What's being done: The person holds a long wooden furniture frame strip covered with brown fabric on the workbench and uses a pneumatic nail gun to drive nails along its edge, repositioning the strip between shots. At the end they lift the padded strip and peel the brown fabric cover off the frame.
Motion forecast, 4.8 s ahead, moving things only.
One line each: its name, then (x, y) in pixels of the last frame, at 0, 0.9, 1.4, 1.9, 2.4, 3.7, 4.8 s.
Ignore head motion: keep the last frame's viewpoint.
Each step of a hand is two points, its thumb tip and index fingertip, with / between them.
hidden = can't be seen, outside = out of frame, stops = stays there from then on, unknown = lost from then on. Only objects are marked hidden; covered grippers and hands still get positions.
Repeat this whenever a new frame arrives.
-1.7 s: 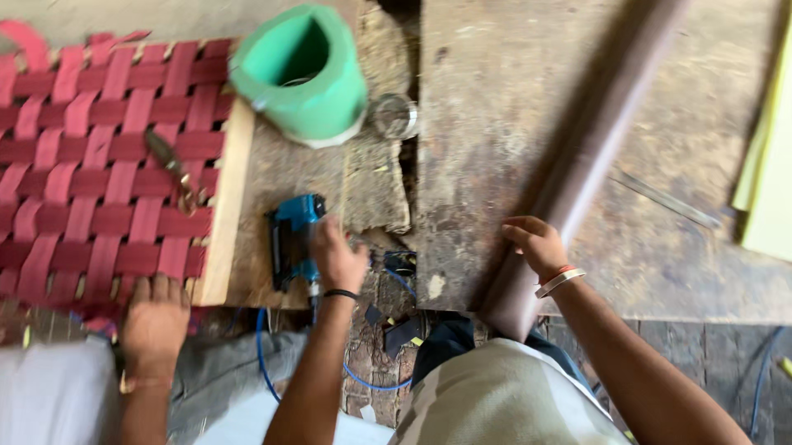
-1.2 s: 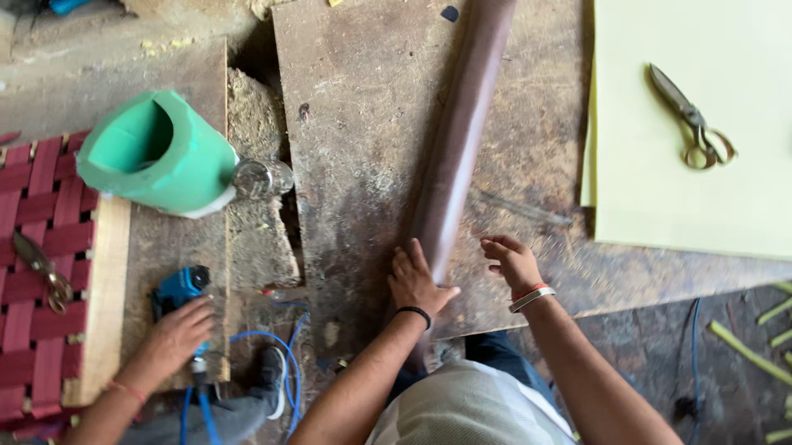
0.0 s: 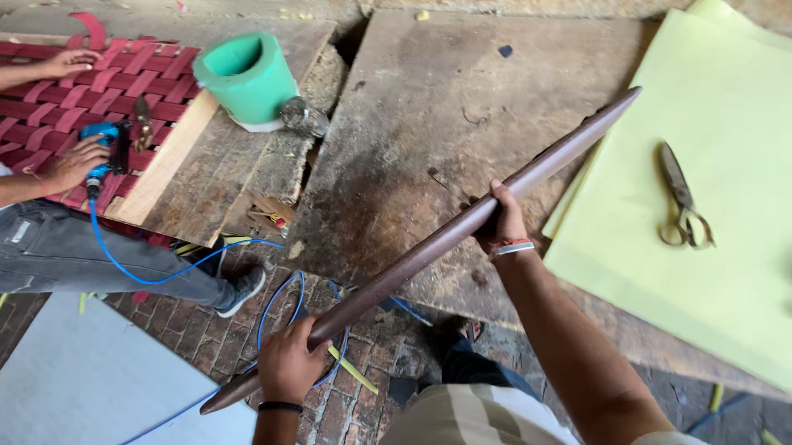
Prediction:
narrow brown upholstered strip: (433, 245) (565, 221) (628, 146) (575, 126) stops
wide strip with loose brown fabric cover: hidden outside outside outside outside outside (524, 338)
left hand: (327, 343)/(314, 317) (469, 256)/(461, 216) (570, 256)/(565, 224) (576, 273)/(575, 258) (654, 328)/(659, 313) (759, 378)/(750, 358) (445, 400)/(437, 385)
right hand: (497, 181)/(484, 188) (788, 170)/(730, 186) (774, 121)/(741, 144) (739, 209)/(725, 209) outside outside (509, 337)/(489, 257)

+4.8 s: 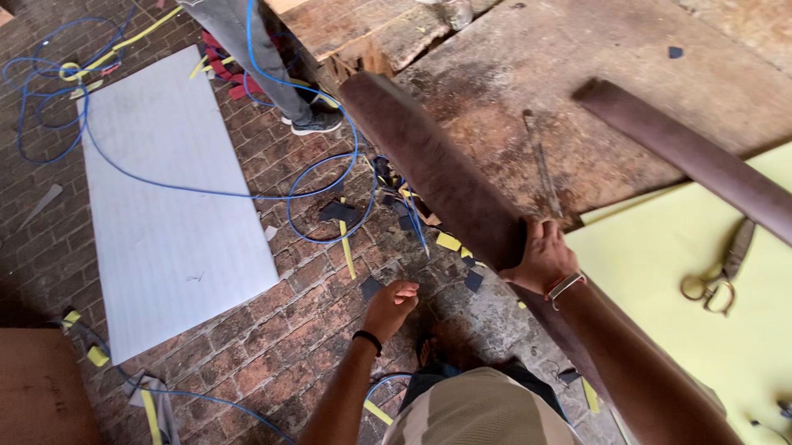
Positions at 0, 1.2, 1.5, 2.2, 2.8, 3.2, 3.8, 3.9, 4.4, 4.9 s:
wide strip with loose brown fabric cover: (520, 257) (464, 139) (434, 123) (422, 112) (449, 167) (452, 164) (502, 192) (504, 195) (515, 199) (503, 195)
left hand: (414, 298)/(414, 287) (399, 157)/(396, 140) (381, 116)/(365, 101) (379, 115)/(371, 119) (375, 125)/(368, 124) (442, 218)/(462, 195) (466, 248)/(501, 213) (464, 247)/(499, 211) (465, 255)/(493, 217) (516, 282)/(537, 250)
right hand: (499, 282)/(530, 216) (436, 192)/(455, 156) (405, 180)/(431, 150) (409, 172)/(440, 156) (438, 219)/(466, 216) (456, 236)/(470, 232) (588, 312)/(639, 339) (585, 313)/(631, 336) (562, 300)/(601, 292) (520, 259)/(549, 239)

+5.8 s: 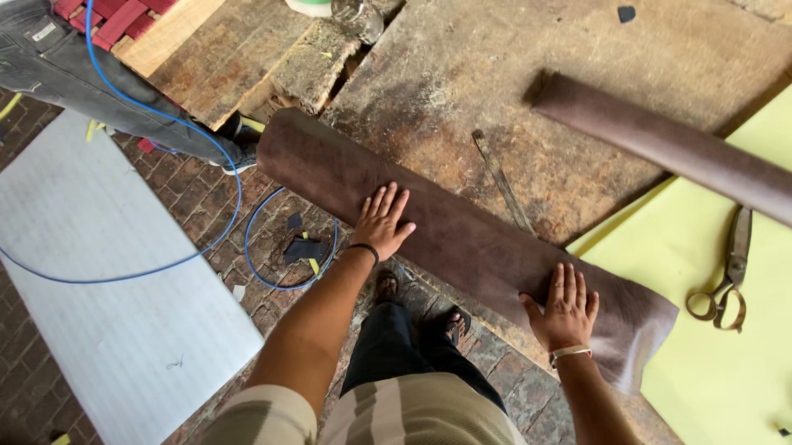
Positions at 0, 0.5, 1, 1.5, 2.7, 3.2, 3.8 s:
wide strip with loose brown fabric cover: (460, 245) (454, 232) (459, 239) (428, 232) (158, 394) (105, 432) (139, 378)
left hand: (414, 224)/(407, 188) (393, 212)/(383, 178) (322, 153)/(317, 170) (287, 160)/(278, 185) (200, 407)/(163, 412) outside (194, 370)/(88, 394)
right hand: (522, 295)/(563, 263) (401, 247)/(416, 203) (388, 249)/(416, 204) (386, 258)/(399, 194) (159, 405)/(171, 359) (227, 428)/(233, 390) (173, 365)/(144, 360)

